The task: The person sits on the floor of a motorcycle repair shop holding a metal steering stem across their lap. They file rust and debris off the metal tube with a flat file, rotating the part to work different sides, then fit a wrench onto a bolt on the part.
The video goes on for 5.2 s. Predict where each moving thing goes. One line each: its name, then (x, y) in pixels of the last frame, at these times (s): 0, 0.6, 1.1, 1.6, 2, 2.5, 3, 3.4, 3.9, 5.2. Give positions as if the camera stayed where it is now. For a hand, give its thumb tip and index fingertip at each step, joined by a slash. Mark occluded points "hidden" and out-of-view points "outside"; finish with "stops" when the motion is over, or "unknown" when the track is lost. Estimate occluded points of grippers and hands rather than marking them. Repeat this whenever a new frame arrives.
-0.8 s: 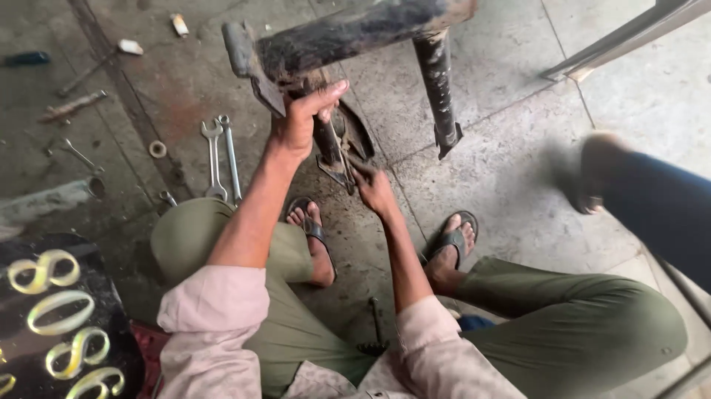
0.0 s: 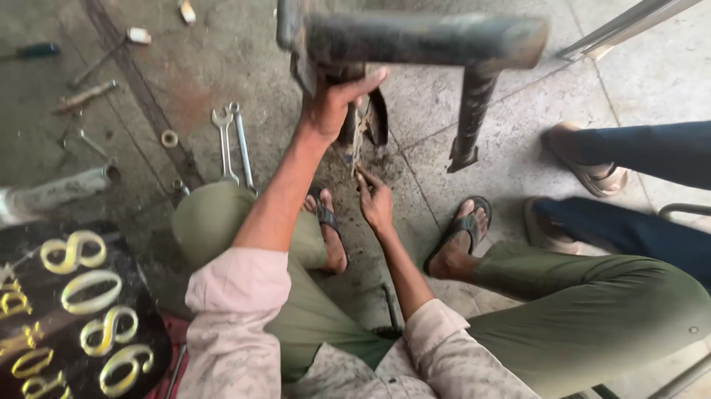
black metal steering stem frame: (405, 40) (350, 15) (377, 31) (388, 26) (356, 23) (315, 25) (372, 47) (399, 45) (417, 56) (448, 74)
flat file with red handle: (358, 172) (367, 171) (375, 163) (409, 225) (417, 222) (365, 170) (360, 175) (361, 163) (389, 148) (439, 170)
left hand: (379, 82)/(371, 95) (356, 67)/(346, 85) (364, 82)/(368, 85) (390, 75)/(372, 86) (379, 65)/(360, 63) (345, 78)/(332, 92) (352, 97)/(341, 103) (372, 96)/(361, 101) (382, 105)/(372, 90) (396, 109)/(389, 94)
right hand: (363, 178)/(362, 169) (365, 172)/(363, 159) (373, 169)/(370, 155) (359, 180)/(355, 162) (388, 190)/(392, 180) (369, 176)/(364, 160) (357, 173)/(356, 163) (361, 171)/(361, 152) (395, 152)/(393, 146) (400, 130)/(401, 128)

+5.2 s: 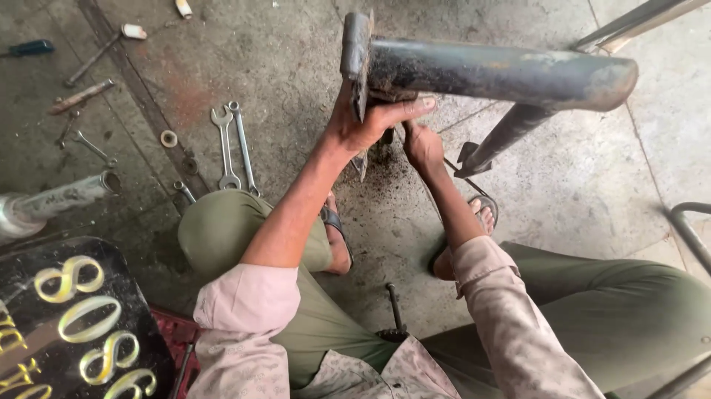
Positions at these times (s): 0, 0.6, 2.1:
black metal steering stem frame: (483, 73) (523, 51) (536, 70)
left hand: (424, 110)/(414, 91) (457, 106)/(439, 76) (459, 117)/(429, 73)
right hand: (411, 123)/(412, 120) (398, 93)/(396, 81) (429, 108)/(423, 86)

